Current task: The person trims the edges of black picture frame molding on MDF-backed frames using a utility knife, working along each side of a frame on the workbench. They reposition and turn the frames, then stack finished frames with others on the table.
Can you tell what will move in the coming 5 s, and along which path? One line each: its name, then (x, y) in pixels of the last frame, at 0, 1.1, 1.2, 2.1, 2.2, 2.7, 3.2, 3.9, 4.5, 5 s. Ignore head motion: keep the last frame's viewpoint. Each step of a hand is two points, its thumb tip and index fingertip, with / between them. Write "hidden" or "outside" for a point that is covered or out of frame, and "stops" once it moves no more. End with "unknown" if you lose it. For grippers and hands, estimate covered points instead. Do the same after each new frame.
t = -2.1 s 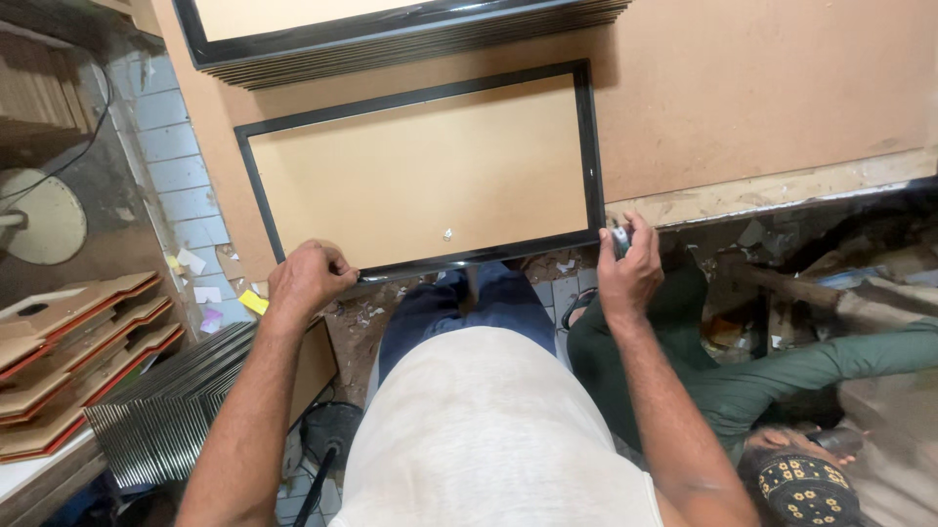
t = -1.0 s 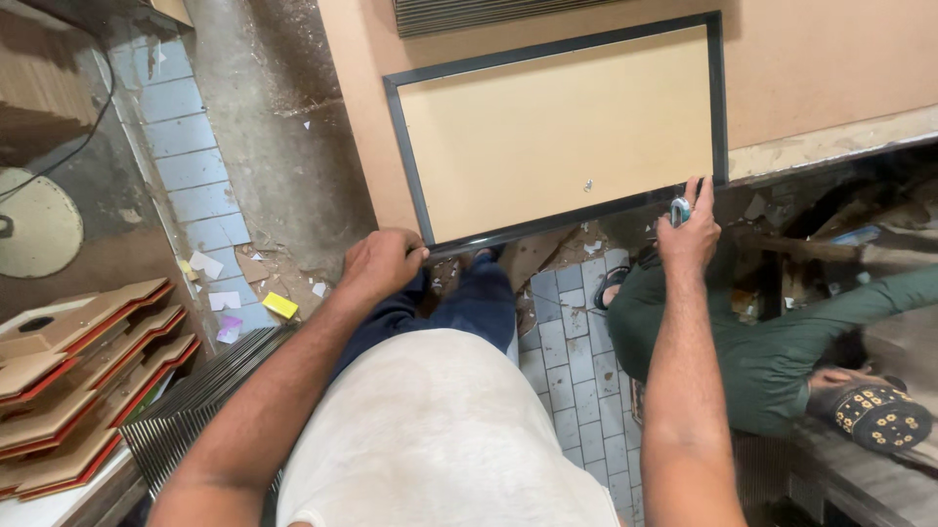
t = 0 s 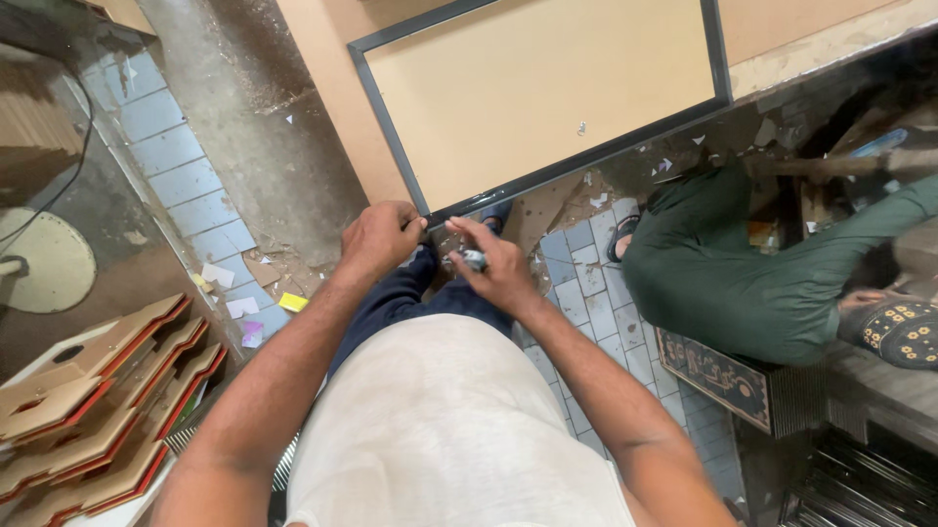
teal utility knife: (469, 259) (450, 194) (449, 193) outside outside outside outside outside outside outside
roll of black tape: hidden hidden hidden (458, 63) (498, 43) (560, 11) outside (365, 21) (300, 41) (306, 69)
left hand: (422, 222)/(414, 225) (417, 225)/(411, 224) (409, 216)/(403, 214) (485, 52)/(473, 56) (526, 32)/(512, 37) outside outside (447, 9)/(415, 22) (339, 25)/(335, 31) (332, 42)/(329, 45)
right hand: (454, 254)/(456, 221) (424, 212)/(457, 197) (425, 210)/(455, 198) outside outside outside outside outside (562, 24)/outside (552, 19)/outside

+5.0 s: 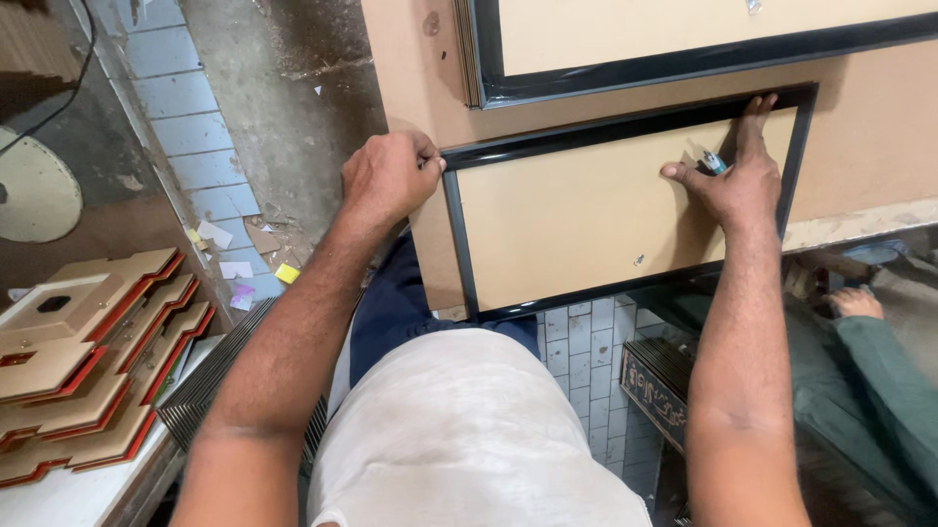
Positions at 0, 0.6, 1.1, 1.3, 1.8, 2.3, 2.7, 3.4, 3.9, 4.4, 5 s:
teal utility knife: (712, 161) (496, 234) (508, 201) (466, 182) (475, 160) (483, 148) (524, 254) (459, 169) (451, 165) (453, 171) (478, 312)
roll of black tape: (411, 195) (403, 206) (401, 206) (403, 206) (406, 206) (430, 230) (480, 317) (487, 345) (479, 347) (470, 334) (469, 359)
left hand: (439, 164)/(432, 159) (444, 163)/(431, 159) (443, 165)/(432, 161) (443, 164)/(432, 161) (443, 163)/(432, 158) (446, 222)/(437, 213) (497, 298)/(486, 288) (490, 329)/(487, 328) (481, 330)/(480, 329) (476, 319)/(481, 332) (472, 341)/(468, 333)
right hand: (652, 171)/(759, 95) (458, 255)/(537, 143) (477, 203)/(498, 202) (458, 191)/(482, 199) (459, 173)/(488, 181) (447, 163)/(489, 158) (505, 280)/(500, 266) (438, 188)/(449, 171) (428, 195)/(443, 157) (422, 201)/(458, 172) (476, 325)/(481, 307)

